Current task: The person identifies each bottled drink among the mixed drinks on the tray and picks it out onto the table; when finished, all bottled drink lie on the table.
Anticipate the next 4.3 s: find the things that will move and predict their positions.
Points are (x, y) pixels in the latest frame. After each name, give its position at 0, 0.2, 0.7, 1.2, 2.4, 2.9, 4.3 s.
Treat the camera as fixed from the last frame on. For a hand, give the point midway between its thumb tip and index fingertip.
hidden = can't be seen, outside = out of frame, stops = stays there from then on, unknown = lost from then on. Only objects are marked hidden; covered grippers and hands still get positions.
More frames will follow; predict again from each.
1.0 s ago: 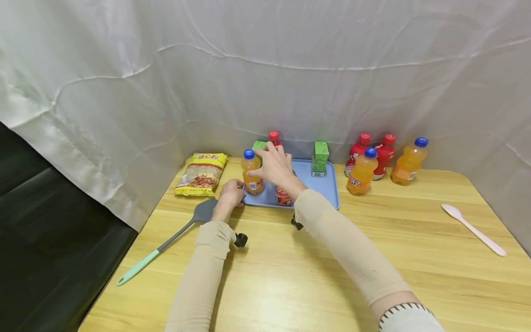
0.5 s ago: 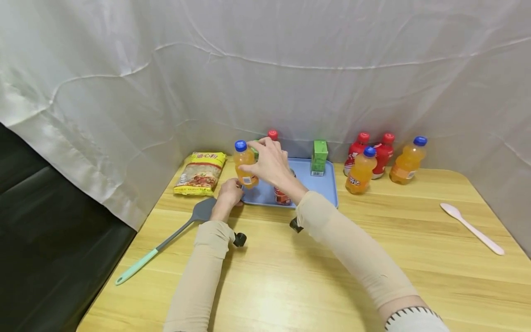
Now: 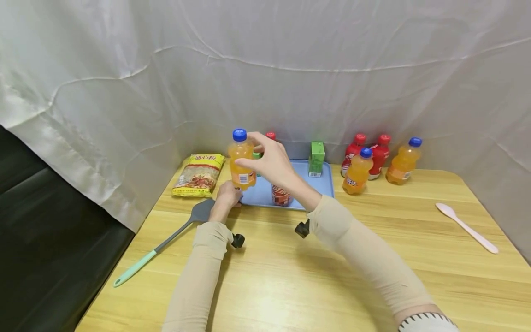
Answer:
orange soda bottle with blue cap: (241, 160) (255, 157) (298, 152) (340, 155) (387, 170) (384, 173) (384, 174)
right hand: (241, 148) (253, 145) (300, 135) (344, 139) (394, 154) (391, 160) (409, 152)

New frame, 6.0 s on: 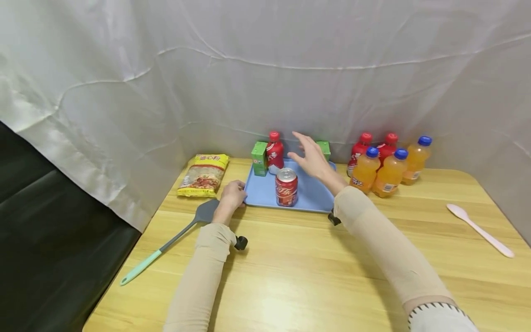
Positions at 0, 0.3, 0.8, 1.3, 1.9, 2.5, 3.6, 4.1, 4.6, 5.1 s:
red and white drink bottle: (275, 153) (275, 153) (275, 153) (275, 153) (279, 148) (305, 140) (393, 153) (431, 166) (428, 171) (422, 176)
right hand: (292, 143) (286, 145) (279, 150) (277, 148) (281, 142) (307, 130) (400, 140) (440, 152) (435, 161) (429, 165)

